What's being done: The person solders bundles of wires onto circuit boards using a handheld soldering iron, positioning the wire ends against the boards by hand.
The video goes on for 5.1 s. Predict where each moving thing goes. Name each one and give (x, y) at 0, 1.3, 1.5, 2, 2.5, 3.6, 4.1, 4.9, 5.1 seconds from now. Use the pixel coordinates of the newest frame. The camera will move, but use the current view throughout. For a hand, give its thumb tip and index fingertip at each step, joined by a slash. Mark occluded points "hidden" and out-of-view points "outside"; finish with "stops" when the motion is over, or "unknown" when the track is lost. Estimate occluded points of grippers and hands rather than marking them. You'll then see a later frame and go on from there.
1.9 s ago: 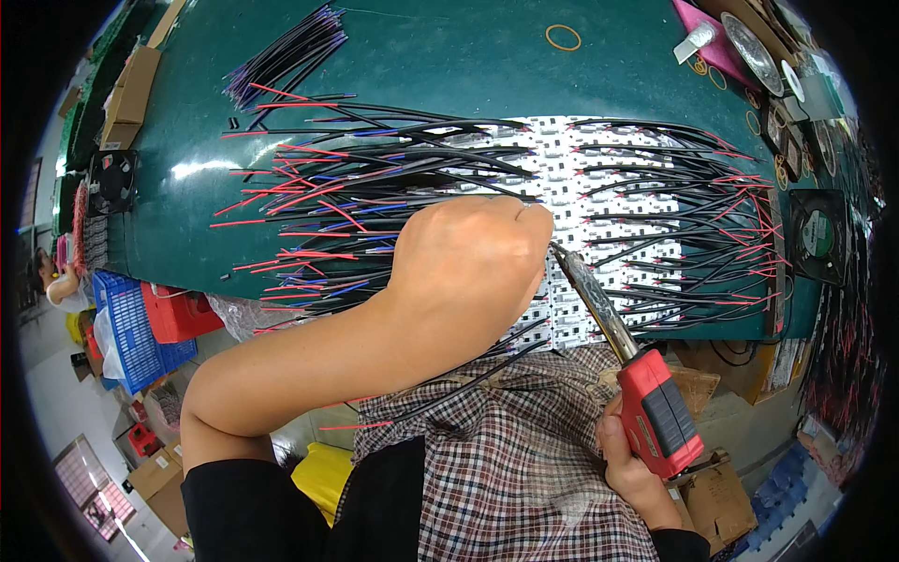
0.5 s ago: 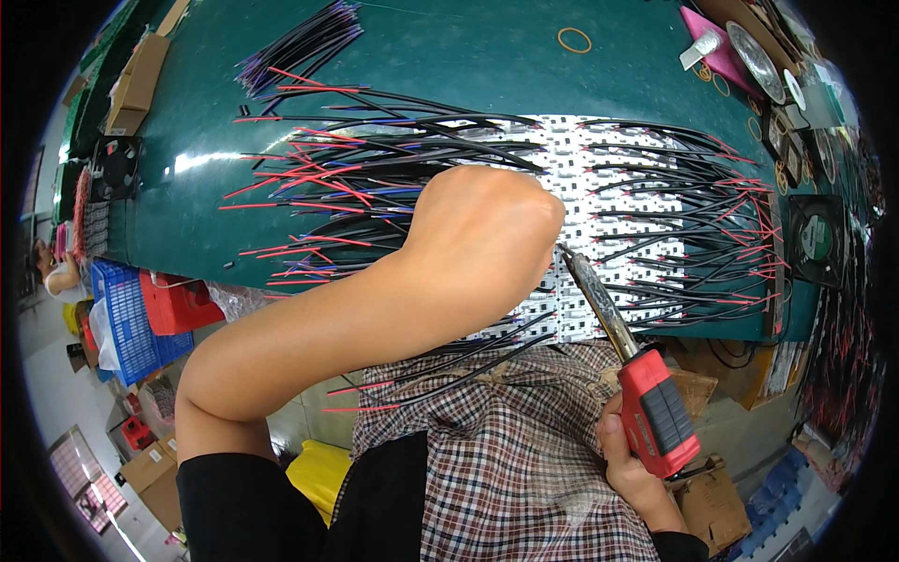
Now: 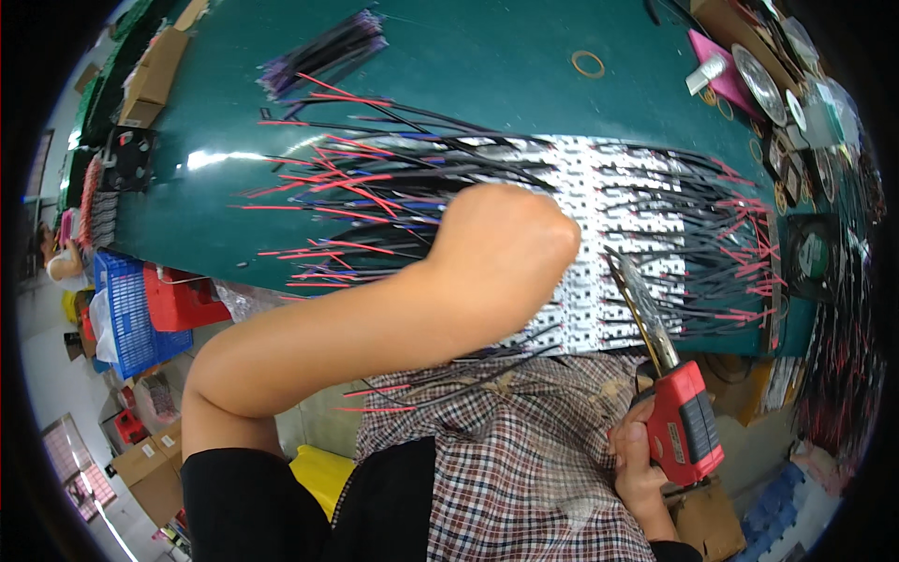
red soldering gun: (680, 407) (676, 391) (677, 392) (682, 394) (684, 413) (650, 417) (651, 421) (646, 424) (663, 434)
bundle of black wires with blue tips: (320, 55) (324, 65) (267, 52) (236, 100) (222, 128) (497, 297) (504, 298) stops
left hand: (549, 256)/(536, 252) (349, 81)/(341, 60) (292, 44)/(285, 43) (241, 83)/(255, 82) (320, 140)/(279, 118) (550, 293)/(533, 282) (551, 294)/(537, 285) stops
right hand: (618, 427)/(622, 415) (631, 407)/(628, 406) (631, 405)/(628, 407) (635, 411)/(628, 422) (633, 423)/(634, 418) (595, 437)/(603, 427) (595, 441)/(601, 430) (588, 443)/(593, 432) (609, 443)/(618, 438)

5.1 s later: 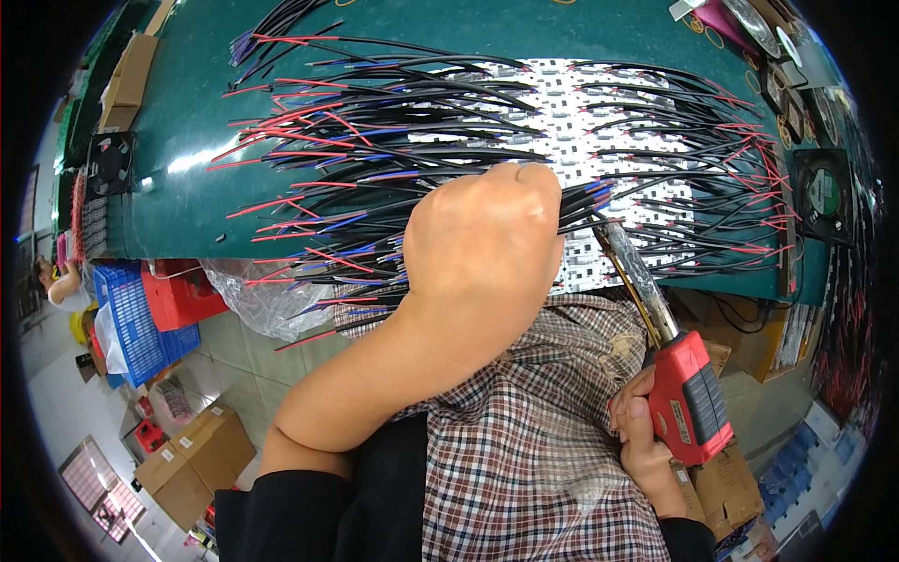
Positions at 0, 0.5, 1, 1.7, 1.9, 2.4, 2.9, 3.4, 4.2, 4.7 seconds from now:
red soldering gun: (685, 385) (697, 392) (682, 399) (661, 384) (661, 384) (669, 389) (663, 390) (681, 399) (695, 413) (665, 405)
bundle of black wires with blue tips: (492, 228) (470, 194) (485, 243) (492, 241) (491, 239) (489, 215) (491, 208) (501, 220) (482, 232) (486, 266)
left hand: (539, 230)/(524, 214) (529, 182)/(518, 161) (533, 243)/(528, 218) (541, 245)/(532, 224) (541, 246)/(531, 226) (541, 222)/(524, 203) (543, 218)/(521, 203) (542, 229)/(528, 217) (540, 221)/(547, 194) (546, 263)/(533, 243)
right hand: (626, 398)/(635, 392) (636, 406)/(642, 382) (620, 419)/(621, 398) (604, 404)/(610, 392) (603, 407)/(609, 396) (604, 414)/(609, 399) (602, 412)/(606, 402) (622, 412)/(629, 407) (639, 428)/(647, 399) (605, 428)/(612, 413)

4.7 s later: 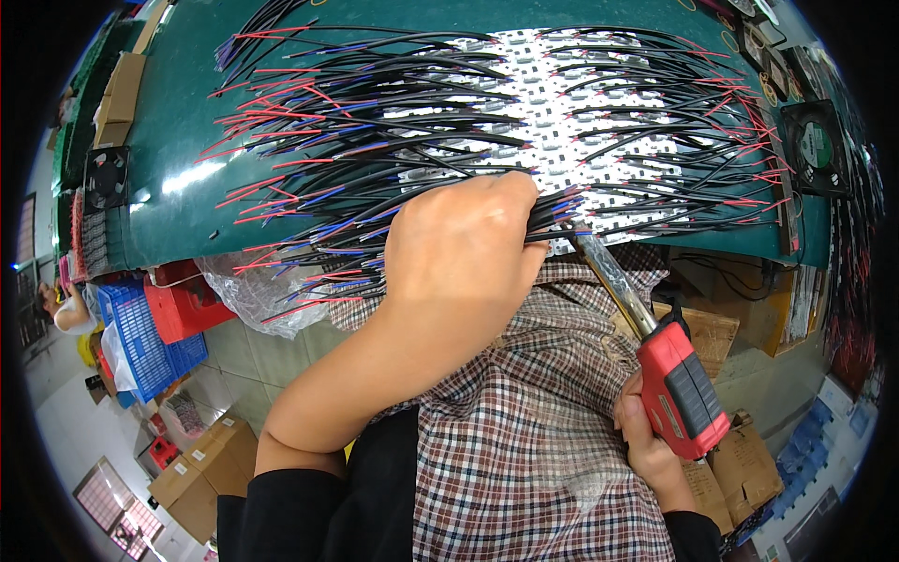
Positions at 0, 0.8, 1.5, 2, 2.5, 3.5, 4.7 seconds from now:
red soldering gun: (674, 377) (677, 376) (669, 373) (725, 385) hidden (673, 386) (669, 378)
bundle of black wires with blue tips: (471, 236) (483, 229) (489, 220) (498, 219) (480, 207) (480, 249) (486, 245)
left hand: (533, 229)/(516, 209) (537, 236)/(517, 219) (536, 221)/(517, 210) (541, 227)/(527, 214) (537, 214)/(523, 189) (535, 252)/(522, 232) (533, 252)/(522, 231)
right hand: (613, 404)/(619, 389) (613, 402)/(618, 390) (610, 403)/(614, 391) (684, 399)/(701, 377) (845, 425)/(859, 408) (615, 412)/(620, 397) (615, 403)/(617, 389)

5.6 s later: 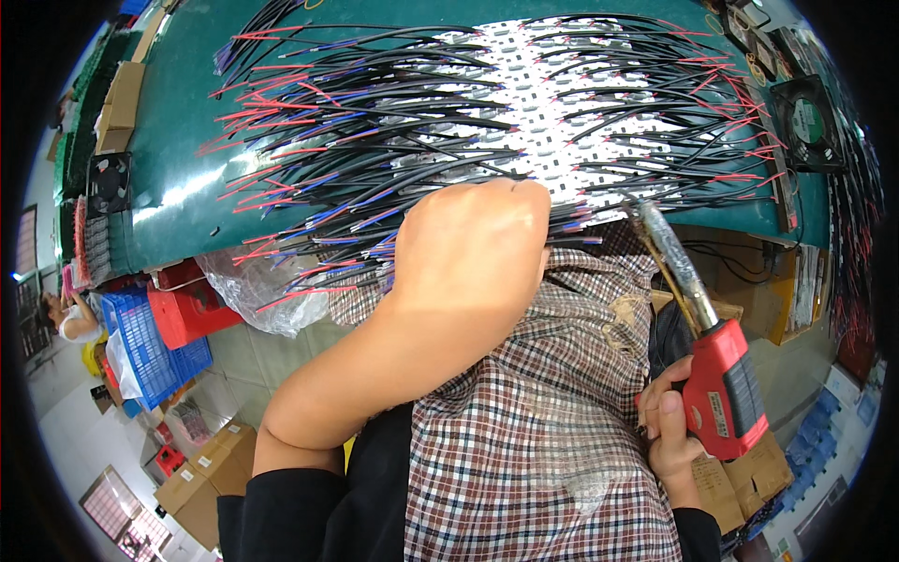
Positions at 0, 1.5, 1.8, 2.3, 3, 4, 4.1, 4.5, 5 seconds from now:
red soldering gun: (722, 377) (583, 236) (722, 266) (728, 257) (713, 261) stops
bundle of black wires with blue tips: (480, 239) (494, 537) (482, 173) (497, 226) (502, 165) (429, 126) (447, 124) (456, 116) (488, 163)
left hand: (520, 242)/(517, 216) (532, 355)/(540, 339) (497, 167)/(497, 143) (551, 226)/(545, 127) (560, 148)/(528, 72) (479, 107)/(450, 61) (492, 113)/(481, 65) (495, 103)/(464, 51) (518, 162)/(520, 133)
right hand: (662, 393)/(667, 358) (520, 292)/(570, 186) (626, 269)/(682, 191) (641, 255)/(696, 186) (632, 267)/(692, 178) (634, 271)/(687, 177) stops

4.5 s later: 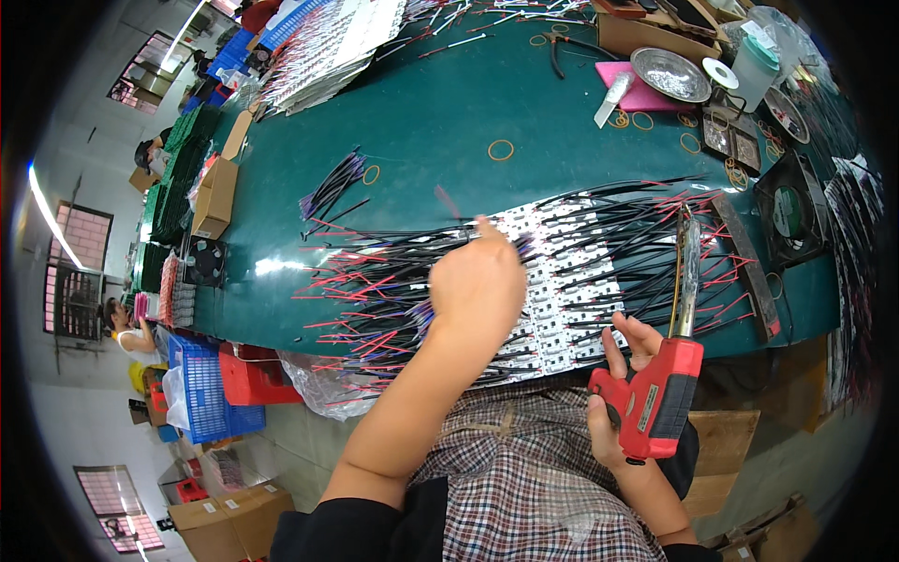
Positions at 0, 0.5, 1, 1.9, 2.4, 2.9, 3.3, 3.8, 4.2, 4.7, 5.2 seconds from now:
red soldering gun: (663, 389) (666, 385) (669, 388) (670, 390) (673, 379) (671, 398) (649, 377) (643, 357) (644, 353) (654, 356) (652, 358)
bundle of black wires with blue tips: (475, 281) (489, 323) (512, 356) (402, 290) (267, 283) (446, 245) (450, 248) (457, 255) (461, 257) (462, 256) (461, 243)
left hand: (504, 270)/(482, 225) (511, 322)/(513, 300) (532, 334)/(528, 327) (417, 279)/(405, 246) (280, 287)/(278, 249) (481, 246)/(473, 236) (487, 247)/(470, 241) (492, 259)/(474, 250) (494, 259)/(476, 251) (492, 258)/(477, 249) (493, 246)/(485, 232)
right hand: (594, 398)/(637, 324) (600, 397)/(635, 324) (598, 395)/(638, 323) (581, 392)/(632, 332) (593, 398)/(639, 335) (599, 433)/(629, 370) (592, 417)/(607, 371) (589, 395)/(596, 386) (592, 391)/(600, 383) (599, 397)/(609, 374) (596, 399)/(608, 370)

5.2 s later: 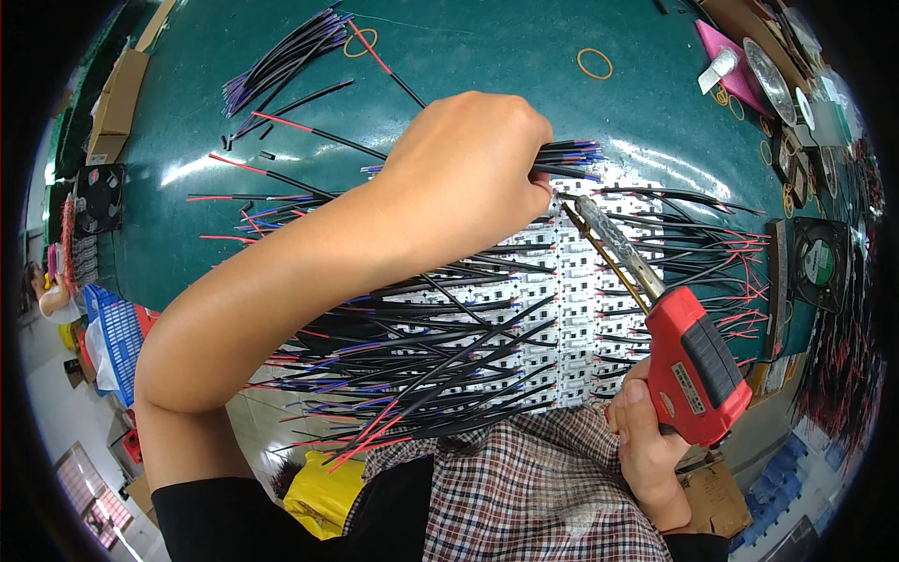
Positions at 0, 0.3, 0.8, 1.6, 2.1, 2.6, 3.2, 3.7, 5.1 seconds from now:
red soldering gun: (691, 353) (690, 352) (685, 359) (710, 366) (698, 381) (679, 371) (685, 377) (678, 373) (658, 381)
bundle of black wires with blue tips: (485, 162) (485, 157) (486, 167) (486, 155) (478, 197) (485, 202) (491, 199) (486, 190) (487, 199)
left hand: (537, 178)/(523, 153) (540, 178)/(525, 153) (530, 185)/(514, 161) (543, 173)/(516, 154) (538, 201)/(514, 183) (541, 213)/(512, 199) (541, 213)/(513, 202) (530, 207)/(515, 194) (539, 209)/(517, 199)
right hand: (628, 384)/(641, 352) (626, 384)/(638, 354) (623, 387)/(630, 373) (645, 389)/(655, 364) (637, 406)/(650, 375) (616, 400)/(627, 377) (621, 404)/(632, 381) (619, 400)/(627, 384) (603, 404)/(612, 386)

